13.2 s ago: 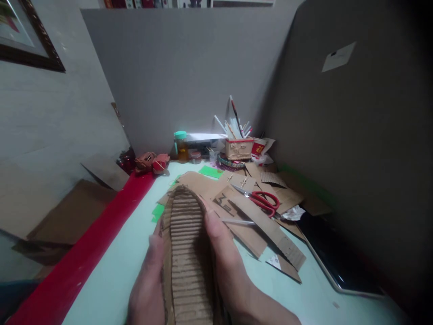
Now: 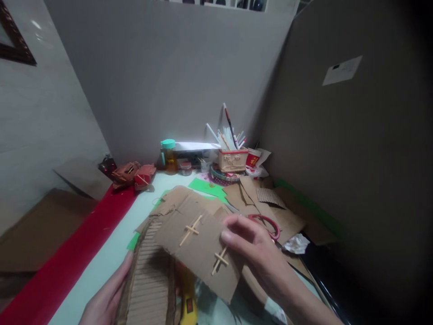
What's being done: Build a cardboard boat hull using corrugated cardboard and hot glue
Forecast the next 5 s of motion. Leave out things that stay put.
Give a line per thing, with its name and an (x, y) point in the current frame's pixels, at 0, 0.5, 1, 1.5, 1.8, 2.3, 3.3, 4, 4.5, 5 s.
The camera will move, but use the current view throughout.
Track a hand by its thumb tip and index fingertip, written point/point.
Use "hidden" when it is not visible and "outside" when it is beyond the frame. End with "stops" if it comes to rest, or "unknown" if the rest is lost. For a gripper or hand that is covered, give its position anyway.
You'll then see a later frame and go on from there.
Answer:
corrugated cardboard boat hull: hidden (141, 279) (152, 285) (169, 288) (165, 293) (161, 293) (158, 278) (136, 285) (131, 285) (119, 281)
cardboard canopy panel with stick crosses: (203, 246) (199, 261) (194, 269) (189, 276) (172, 287) (163, 293) (163, 281) (147, 288) (140, 290) (128, 265)
right hand: (219, 232)/(223, 234) (232, 293)/(208, 294) unknown

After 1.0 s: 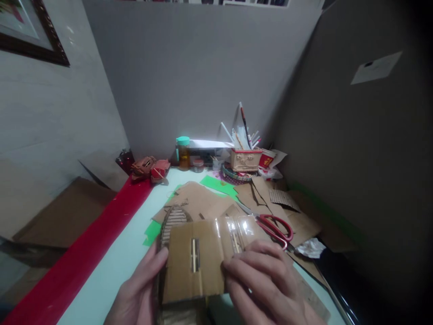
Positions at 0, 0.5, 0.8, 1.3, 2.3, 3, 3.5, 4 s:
corrugated cardboard boat hull: (169, 266) (184, 271) (181, 275) (177, 275) (175, 261) (156, 264) (153, 263) (144, 257)
cardboard canopy panel with stick crosses: (209, 256) (204, 262) (189, 270) (180, 274) (181, 263) (167, 267) (162, 267) (150, 246)
left hand: (169, 245)/(170, 229) (174, 248)/(176, 227) (170, 246)/(172, 227) (167, 249)/(166, 229) (156, 241)/(164, 222) (145, 250)/(168, 238) (142, 246)/(165, 235) (113, 239)/(137, 224)

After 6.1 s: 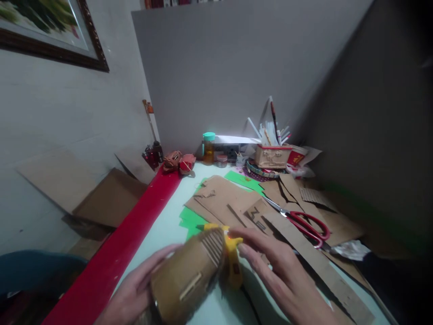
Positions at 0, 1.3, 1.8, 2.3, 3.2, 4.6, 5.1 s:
corrugated cardboard boat hull: (186, 282) (156, 248) (152, 246) (152, 246) (152, 246) (152, 249) (156, 249)
cardboard canopy panel with stick crosses: (183, 282) (159, 230) (156, 228) stops
left hand: (167, 262)/(172, 242) (143, 236)/(137, 227) (127, 227)/(129, 212) (139, 211)/(144, 196) (129, 264)/(127, 278) unknown

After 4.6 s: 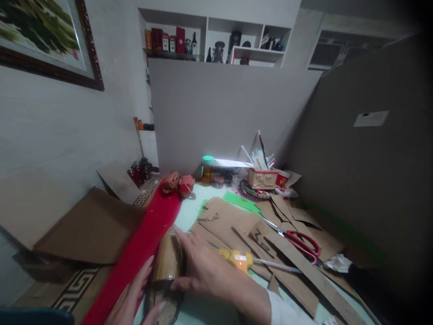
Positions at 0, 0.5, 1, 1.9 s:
corrugated cardboard boat hull: (166, 284) (167, 285) (172, 281) (180, 256)
cardboard canopy panel with stick crosses: (168, 260) (171, 258) (175, 252) (199, 313)
right hand: (173, 296)/(174, 227) (175, 295)/(176, 227) (178, 282)/(179, 228) outside/(212, 257)

